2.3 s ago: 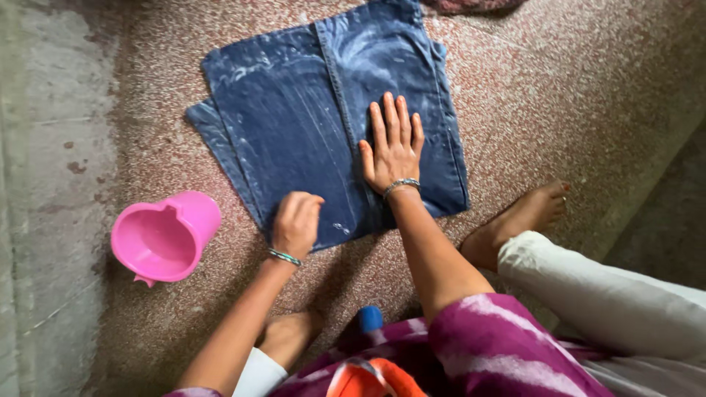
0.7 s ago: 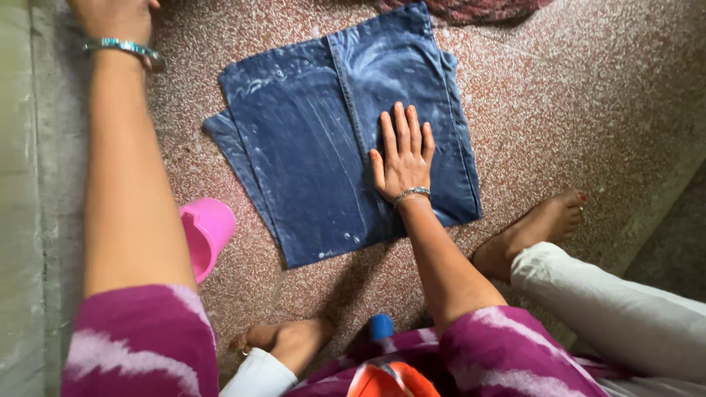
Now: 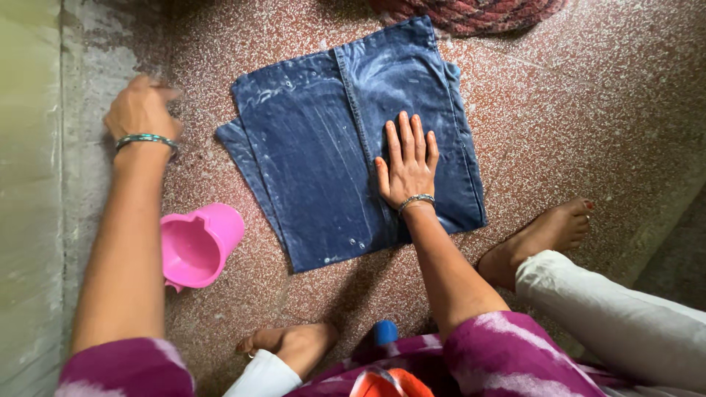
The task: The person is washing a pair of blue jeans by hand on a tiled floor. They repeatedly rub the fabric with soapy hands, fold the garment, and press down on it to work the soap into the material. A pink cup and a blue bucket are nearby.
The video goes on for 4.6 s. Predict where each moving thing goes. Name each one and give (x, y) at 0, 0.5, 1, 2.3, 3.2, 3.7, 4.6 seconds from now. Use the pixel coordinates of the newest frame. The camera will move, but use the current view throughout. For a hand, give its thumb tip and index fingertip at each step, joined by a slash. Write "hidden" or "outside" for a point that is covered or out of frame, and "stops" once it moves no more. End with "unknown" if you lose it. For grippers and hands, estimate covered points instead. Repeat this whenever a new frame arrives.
left hand: (170, 118)/(173, 90) (89, 77)/(157, 113) (148, 181)/(175, 203) (199, 238)/(193, 228) (217, 234)/(218, 229) (256, 197)/(265, 221) (367, 235)/(374, 201)

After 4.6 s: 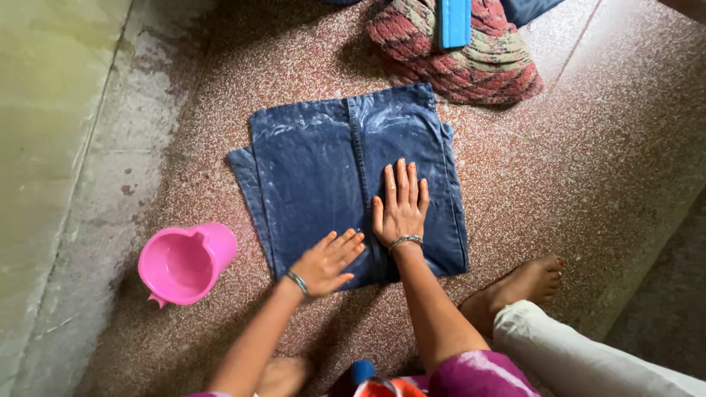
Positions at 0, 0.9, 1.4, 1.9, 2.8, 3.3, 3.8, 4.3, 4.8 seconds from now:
left hand: (351, 271)/(360, 239) (373, 269)/(368, 235) (321, 137)/(294, 108) (346, 234)/(324, 205) (341, 228)/(317, 200) (347, 234)/(324, 205) (342, 219)/(317, 191) (343, 230)/(317, 200) (346, 229)/(320, 200)
right hand: (377, 199)/(390, 165) (381, 197)/(391, 165) (380, 196)/(390, 163) (369, 181)/(391, 152) (380, 155)/(414, 130) (294, 165)/(276, 124) (365, 132)/(394, 99) (320, 125)/(338, 84) (283, 134)/(275, 91)

